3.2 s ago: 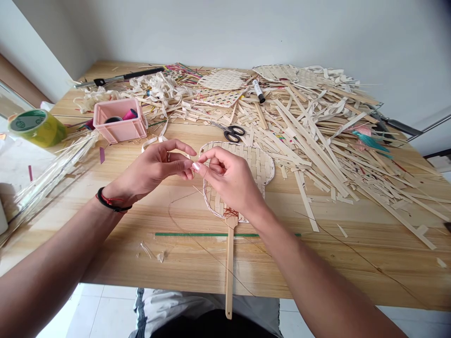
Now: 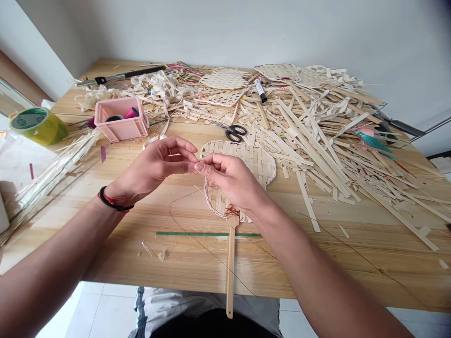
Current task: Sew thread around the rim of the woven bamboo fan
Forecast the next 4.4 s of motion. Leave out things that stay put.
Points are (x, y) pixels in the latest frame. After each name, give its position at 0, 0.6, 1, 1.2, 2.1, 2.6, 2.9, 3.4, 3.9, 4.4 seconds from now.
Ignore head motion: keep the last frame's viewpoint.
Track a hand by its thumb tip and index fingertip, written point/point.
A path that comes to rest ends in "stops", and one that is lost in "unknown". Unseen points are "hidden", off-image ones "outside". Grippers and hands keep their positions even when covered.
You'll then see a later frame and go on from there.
left hand: (200, 169)/(196, 155) (198, 162)/(197, 158) (198, 170)/(201, 165) (198, 171)/(200, 167) (201, 174)/(198, 179) (201, 169)/(196, 174) (200, 167)/(196, 173) (197, 166)/(194, 171) (195, 163)/(192, 169) (195, 164)/(191, 168)
right hand: (188, 166)/(196, 172) (196, 158)/(196, 169) (197, 158)/(198, 169) (196, 159)/(197, 169) (193, 162)/(198, 169) (196, 156)/(200, 165) (196, 157)/(198, 166) (196, 157)/(198, 166) (192, 169)/(190, 170) (197, 166)/(198, 169)

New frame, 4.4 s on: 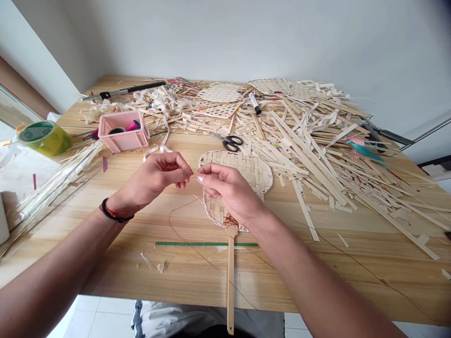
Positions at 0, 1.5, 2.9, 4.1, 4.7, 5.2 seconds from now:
left hand: (194, 175)/(190, 179) (191, 171)/(186, 176) (198, 175)/(191, 181) (198, 171)/(198, 172) stops
right hand: (196, 177)/(196, 180) (201, 165)/(203, 171) (197, 168)/(197, 173) stops

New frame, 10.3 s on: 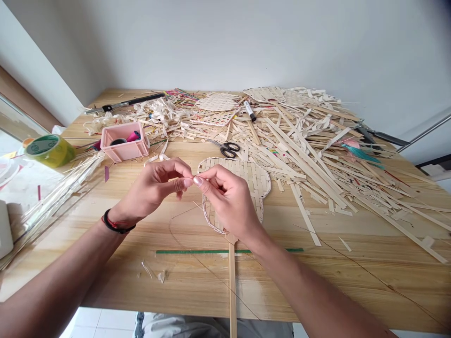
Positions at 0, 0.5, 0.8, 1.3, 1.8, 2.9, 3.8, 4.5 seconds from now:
left hand: (199, 181)/(193, 186) (198, 180)/(194, 184) (198, 181)/(192, 185) (194, 183)/(187, 185) (194, 188)/(190, 185) (196, 179)/(189, 180) (189, 167)/(187, 176) (192, 173)/(186, 181)

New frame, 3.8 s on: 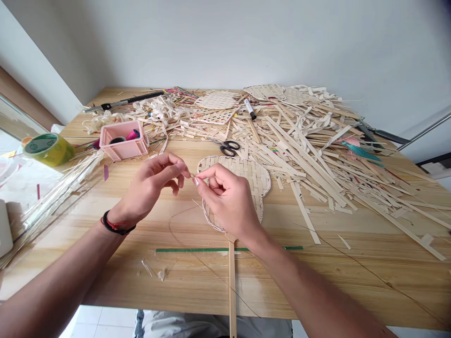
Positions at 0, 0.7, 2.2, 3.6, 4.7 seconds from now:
left hand: (189, 165)/(187, 175) (192, 172)/(186, 180) (190, 167)/(185, 180) (194, 174)/(196, 176) (196, 173)/(196, 176)
right hand: (198, 181)/(200, 187) (197, 182)/(198, 188) (192, 174)/(190, 179) (200, 172)/(202, 181) (198, 176)/(200, 184)

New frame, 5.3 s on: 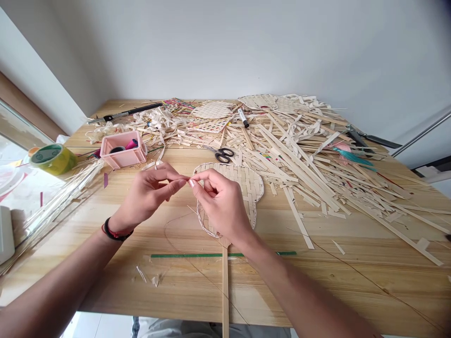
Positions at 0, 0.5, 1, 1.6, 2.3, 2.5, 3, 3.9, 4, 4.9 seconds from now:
left hand: (188, 181)/(192, 184) (188, 184)/(186, 187) (187, 187)/(184, 189) (188, 185)/(184, 187) (187, 184)/(184, 188) (187, 184)/(185, 188) (183, 178)/(181, 189) (191, 188)/(190, 186) (191, 187)/(189, 187) (188, 183)/(185, 187)

